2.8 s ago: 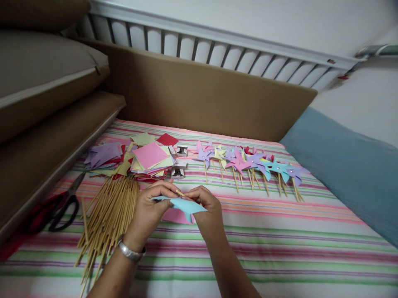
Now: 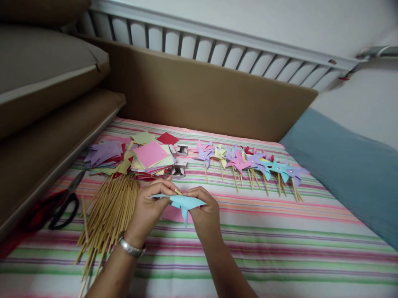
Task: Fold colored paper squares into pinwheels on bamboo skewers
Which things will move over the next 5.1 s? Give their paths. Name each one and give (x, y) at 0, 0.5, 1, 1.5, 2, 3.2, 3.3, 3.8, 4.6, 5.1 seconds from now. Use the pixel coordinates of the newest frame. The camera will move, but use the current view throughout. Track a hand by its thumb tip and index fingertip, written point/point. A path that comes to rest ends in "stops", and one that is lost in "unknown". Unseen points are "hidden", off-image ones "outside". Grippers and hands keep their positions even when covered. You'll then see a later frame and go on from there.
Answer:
light blue paper pinwheel on a skewer: (183, 202) (161, 187) (158, 182) (206, 162) (205, 157) (200, 159) stops
pink paper square: (174, 214) (174, 214) (174, 214) (174, 214) (174, 214) (174, 214) (174, 214) (173, 207) (178, 196) (168, 189)
left hand: (179, 194)/(179, 198) (167, 186)/(160, 177) (159, 181)/(153, 173) (145, 176)/(140, 169) (138, 178)/(135, 171) (119, 176)/(116, 170) (118, 175)/(115, 170) (124, 176)/(123, 172) (168, 182)/(175, 185) (165, 185)/(166, 182)
right hand: (186, 199)/(183, 199) (180, 197)/(177, 192) (183, 208)/(182, 210) (210, 195)/(208, 197) (208, 186)/(207, 189) (204, 181)/(202, 180) (190, 175)/(188, 174) (178, 224)/(171, 200) (190, 203)/(178, 203) (182, 203)/(174, 204)

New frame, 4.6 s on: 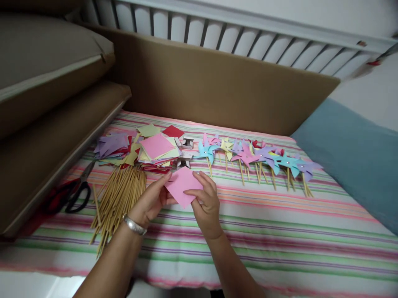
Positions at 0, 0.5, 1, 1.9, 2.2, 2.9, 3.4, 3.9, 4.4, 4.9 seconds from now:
pink paper square: (183, 186) (174, 179) (172, 178) (172, 181) (173, 179) (175, 180) (180, 184) (181, 185) (183, 194) (186, 189)
left hand: (173, 173)/(180, 176) (171, 176)/(171, 173) (170, 176)/(171, 174) (171, 176)/(171, 173) (171, 177)/(172, 175) (176, 180)/(175, 177) (182, 184)/(180, 185) (185, 189)/(184, 183) (185, 194)/(185, 185) (187, 190)/(185, 187)
right hand: (195, 194)/(184, 193) (188, 194)/(179, 193) (182, 195)/(176, 195) (184, 192)/(183, 198) (181, 196)/(175, 190) (180, 195)/(177, 195) (184, 190)/(184, 192) (187, 189)/(187, 189) (185, 193)/(194, 173) (189, 188)/(195, 175)

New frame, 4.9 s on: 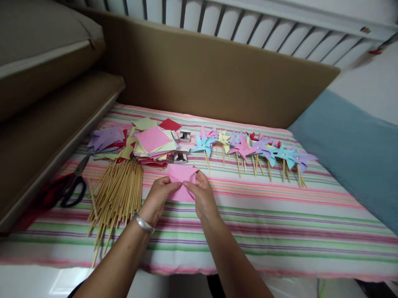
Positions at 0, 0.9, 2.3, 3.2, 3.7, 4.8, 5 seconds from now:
pink paper square: (182, 182) (169, 174) (180, 182) (191, 186) (187, 184) (175, 180) (177, 182)
left hand: (183, 182)/(182, 180) (170, 177)/(169, 174) (180, 185)/(175, 188) (183, 182)/(182, 178) (188, 183)/(188, 181) (178, 181)/(175, 181) (182, 185)/(181, 182)
right hand: (185, 180)/(192, 168) (177, 189)/(174, 189) (182, 186)/(183, 179) (191, 185)/(192, 172) (189, 182)/(191, 170) (182, 187)/(180, 188) (182, 186)/(182, 187)

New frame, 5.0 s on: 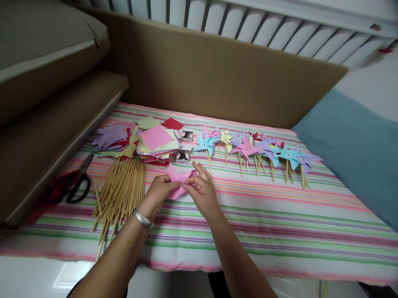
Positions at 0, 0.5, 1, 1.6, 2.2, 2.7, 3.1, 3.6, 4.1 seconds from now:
pink paper square: (180, 180) (180, 181) (182, 190) (205, 254) hidden hidden hidden hidden hidden
left hand: (184, 183)/(183, 180) (185, 184)/(183, 183) (183, 193)/(182, 191) (206, 257)/(200, 256) unknown
right hand: (184, 184)/(184, 185) (184, 184)/(185, 186) (188, 186)/(190, 170) (210, 252)/(197, 232) unknown

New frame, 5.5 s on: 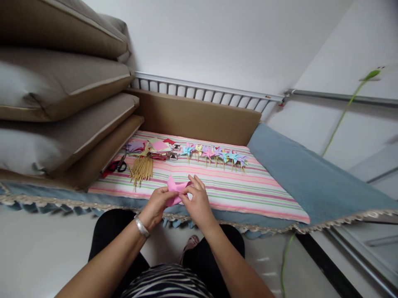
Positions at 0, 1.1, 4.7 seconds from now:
pink paper square: (177, 191) (157, 191) (145, 194)
left hand: (181, 191)/(180, 192) (158, 190)/(158, 191) (146, 191)/(147, 196)
right hand: (181, 194)/(181, 196) (156, 192)/(160, 195) (171, 160)/(173, 159)

